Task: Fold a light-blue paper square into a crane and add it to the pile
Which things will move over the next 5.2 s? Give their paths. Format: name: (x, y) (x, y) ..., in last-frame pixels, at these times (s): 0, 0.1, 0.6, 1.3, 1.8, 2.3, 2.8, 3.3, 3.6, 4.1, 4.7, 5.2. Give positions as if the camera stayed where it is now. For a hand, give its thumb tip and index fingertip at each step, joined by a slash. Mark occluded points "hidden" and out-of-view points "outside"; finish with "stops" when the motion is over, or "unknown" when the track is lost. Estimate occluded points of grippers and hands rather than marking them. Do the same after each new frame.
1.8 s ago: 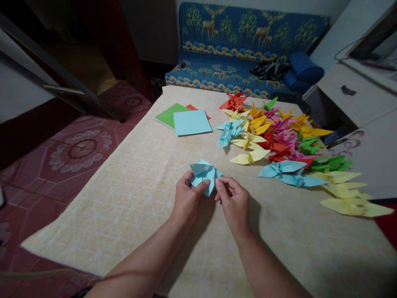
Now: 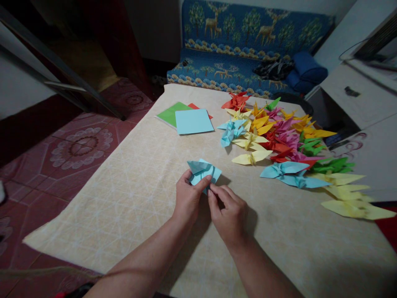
partly folded light-blue paper: (205, 174) (205, 174) (214, 183) (214, 185) (215, 185) (213, 185) (214, 185) (216, 186) (217, 189) (217, 191) (217, 192) (215, 189)
left hand: (212, 175)/(206, 170) (213, 175)/(206, 170) (223, 188)/(217, 180) (221, 194)/(218, 183) (222, 195)/(218, 185) (221, 193)/(218, 182) (223, 192)/(219, 182) (215, 182)/(219, 179) (219, 184)/(219, 182) (218, 182)/(219, 183) (218, 182)/(219, 184) (216, 180)/(216, 181)
right hand: (212, 192)/(207, 187) (212, 193)/(207, 189) (225, 183)/(224, 177) (223, 185)/(222, 185) (224, 180)/(223, 185) (223, 184)/(221, 182) (222, 185)/(221, 184) (227, 180)/(224, 187) (227, 179)/(227, 188) (226, 181)/(224, 186) (224, 182)/(224, 189) (225, 184)/(222, 185)

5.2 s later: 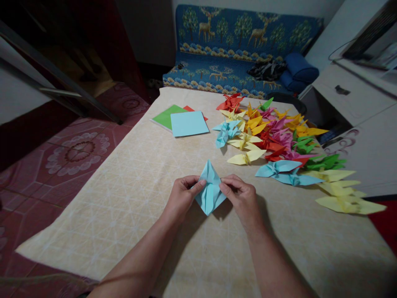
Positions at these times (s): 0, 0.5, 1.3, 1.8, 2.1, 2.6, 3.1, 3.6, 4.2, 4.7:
partly folded light-blue paper: (210, 190) (211, 192) (212, 197) (212, 200) (214, 203) (213, 207) (207, 187) (204, 185) stops
left hand: (211, 181)/(211, 182) (212, 184)/(212, 184) (218, 196)/(214, 191) (218, 200)/(214, 196) (219, 203)/(215, 202) (219, 208)/(214, 208) (211, 184)/(207, 182) (206, 178)/(203, 177) (206, 178)/(200, 173) (205, 180)/(205, 174)
right hand: (219, 184)/(217, 185) (217, 186)/(220, 192) (217, 187)/(218, 190) (218, 185)/(219, 190) (219, 184)/(221, 190) (220, 184)/(223, 190) (218, 184)/(224, 185) (214, 185)/(213, 194) (210, 188)/(213, 198) (211, 186)/(216, 189)

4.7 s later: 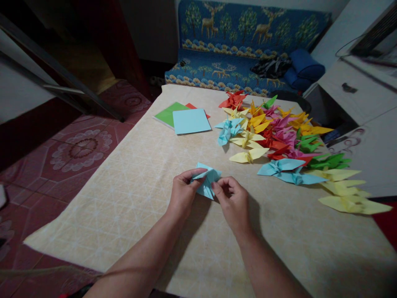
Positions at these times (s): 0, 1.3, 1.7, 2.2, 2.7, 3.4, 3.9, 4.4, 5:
partly folded light-blue paper: (207, 180) (217, 188) (218, 185) (214, 196) (213, 194) (211, 193) (212, 193) (214, 197) (218, 196)
left hand: (207, 177)/(207, 172) (216, 181)/(211, 166) (216, 188)/(217, 181) (202, 192)/(215, 193) (208, 216)/(215, 203) (217, 231)/(220, 211) (214, 232)/(221, 217) (212, 246)/(221, 241) (194, 228)/(210, 221)
right hand: (213, 183)/(218, 187) (222, 179)/(225, 179) (224, 185)/(224, 184) (229, 194)/(217, 197) (231, 207)/(213, 200) (210, 189)/(210, 167) (212, 169)/(214, 152) (214, 184)/(210, 175) (232, 208)/(240, 209)

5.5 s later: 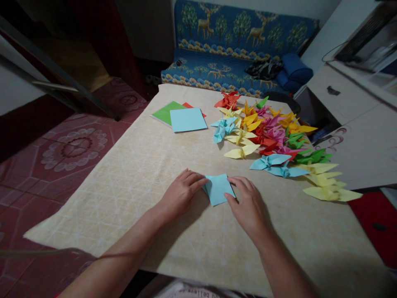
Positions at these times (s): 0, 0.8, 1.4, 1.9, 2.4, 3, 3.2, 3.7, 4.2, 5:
left hand: (195, 190)/(210, 181) (202, 211)/(214, 203) (204, 213)/(222, 202) (205, 212)/(217, 201) (203, 208)/(214, 201) (208, 199)/(211, 200) (211, 198)/(211, 197) (210, 196)/(210, 199) (206, 197)/(210, 200) (209, 198)/(220, 197)
right hand: (230, 191)/(227, 179) (230, 213)/(226, 205) (230, 211)/(229, 204) (230, 200)/(229, 202) (227, 191)/(230, 195) (229, 191)/(229, 193) stops

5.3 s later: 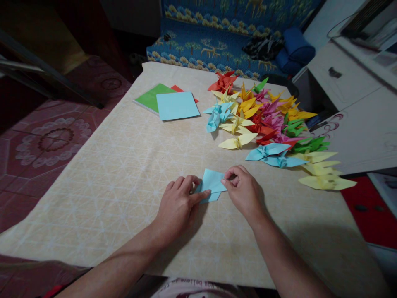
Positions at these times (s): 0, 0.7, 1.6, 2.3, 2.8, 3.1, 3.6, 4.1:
partly folded light-blue paper: (211, 185) (208, 184) (204, 192) (197, 191) (196, 188) stops
left hand: (198, 199)/(212, 194) (187, 196)/(191, 200) (203, 194)/(213, 178) (198, 212)/(198, 195) (191, 205)/(196, 200) (189, 198)/(193, 195) (187, 191)/(188, 193) (187, 191)/(190, 193)
right hand: (225, 179)/(227, 179) (222, 190)/(225, 190) (223, 199)/(217, 197) (212, 193)/(204, 189) (210, 194)/(204, 187) (210, 188)/(205, 189) stops

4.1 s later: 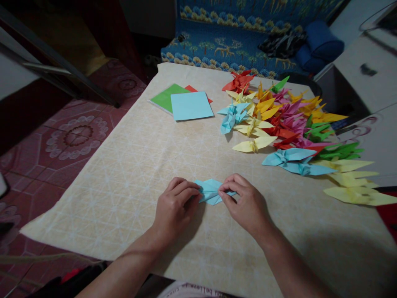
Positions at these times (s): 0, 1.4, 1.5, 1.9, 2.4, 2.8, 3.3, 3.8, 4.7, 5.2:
partly folded light-blue paper: (210, 191) (210, 191) (210, 192) (210, 191) (211, 192) (210, 198) (215, 177) (215, 181) (214, 187) (210, 187)
left hand: (200, 195)/(203, 197) (199, 192)/(200, 194) (199, 192)/(201, 194) (197, 192)/(197, 193) (197, 189)/(196, 184) (198, 188)/(199, 169) (214, 167)/(211, 168) (221, 175)/(213, 181) (202, 162)/(199, 185) (213, 169)/(207, 183)
right hand: (223, 191)/(220, 193) (224, 192)/(222, 194) (224, 192)/(222, 194) (222, 191)/(223, 194) (220, 190)/(223, 187) (220, 203)/(219, 202) (217, 186)/(217, 181) (214, 188)/(217, 186) (213, 195)/(220, 195) (210, 195)/(217, 195)

